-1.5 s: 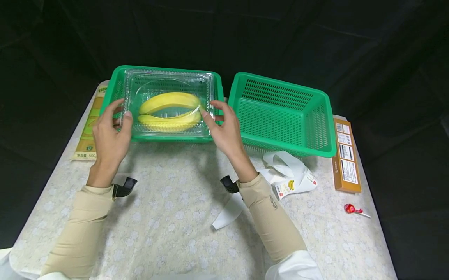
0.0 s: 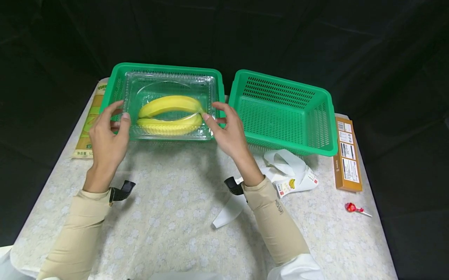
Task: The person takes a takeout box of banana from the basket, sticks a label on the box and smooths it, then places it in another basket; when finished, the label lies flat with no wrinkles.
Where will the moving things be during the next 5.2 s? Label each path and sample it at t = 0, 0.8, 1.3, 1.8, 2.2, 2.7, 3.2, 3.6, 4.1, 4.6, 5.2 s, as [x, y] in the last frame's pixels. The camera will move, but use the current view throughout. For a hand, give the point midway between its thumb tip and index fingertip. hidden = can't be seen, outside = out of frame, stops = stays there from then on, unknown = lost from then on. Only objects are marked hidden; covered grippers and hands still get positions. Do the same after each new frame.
clear plastic takeout box of bananas: [169, 106] [169, 109] [167, 111] [168, 113] [169, 114] [172, 116] [173, 120] [173, 123] [173, 127] [172, 129] [174, 133]
left hand: [138, 109] [137, 111] [136, 113] [139, 117] [138, 118] [143, 121] [143, 121] [144, 123] [142, 123] [142, 126] [144, 130]
right hand: [217, 111] [217, 114] [215, 117] [217, 121] [217, 121] [221, 124] [221, 127] [223, 128] [223, 130] [223, 134] [225, 140]

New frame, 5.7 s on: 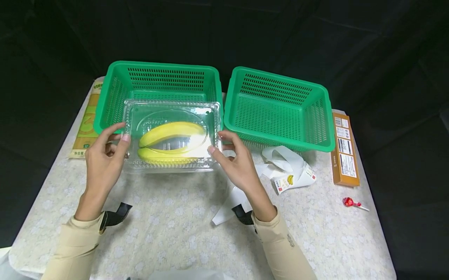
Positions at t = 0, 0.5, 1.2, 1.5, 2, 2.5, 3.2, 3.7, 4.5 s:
clear plastic takeout box of bananas: [172, 135] [173, 139] [174, 144] [175, 146] [176, 146] [177, 149] [178, 152] [180, 154] [182, 158]
left hand: [141, 130] [142, 132] [142, 132] [142, 132] [144, 134] [147, 136] [147, 139] [148, 140] [152, 144]
right hand: [223, 140] [224, 143] [225, 147] [226, 147] [226, 150] [227, 153] [228, 156] [229, 157] [231, 163]

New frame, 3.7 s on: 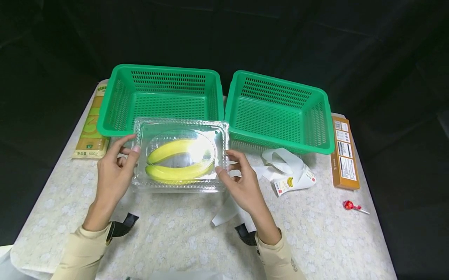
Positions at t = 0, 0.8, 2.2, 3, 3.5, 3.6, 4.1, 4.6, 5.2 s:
clear plastic takeout box of bananas: [181, 155] [183, 159] [183, 175] [185, 169] stops
left hand: [150, 141] [154, 145] [159, 159] [160, 154] stops
right hand: [229, 159] [231, 164] [226, 177] [226, 170] [226, 165] [230, 163] [256, 169] [256, 171] [254, 175]

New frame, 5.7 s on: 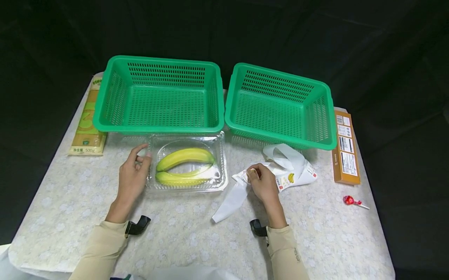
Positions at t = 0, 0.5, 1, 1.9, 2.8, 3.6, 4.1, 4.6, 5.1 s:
white sticker label with banana picture: [247, 174] [246, 174] [246, 173] [241, 170] [198, 170] [195, 173] [193, 169] [191, 166] [190, 160]
left hand: [160, 148] [160, 148] [160, 148] [158, 149] [199, 172] [198, 179] [198, 174] [197, 171] [194, 165]
right hand: [256, 169] [256, 170] [255, 167] [246, 164] [209, 166] [202, 167] [202, 160] [201, 157] [203, 151]

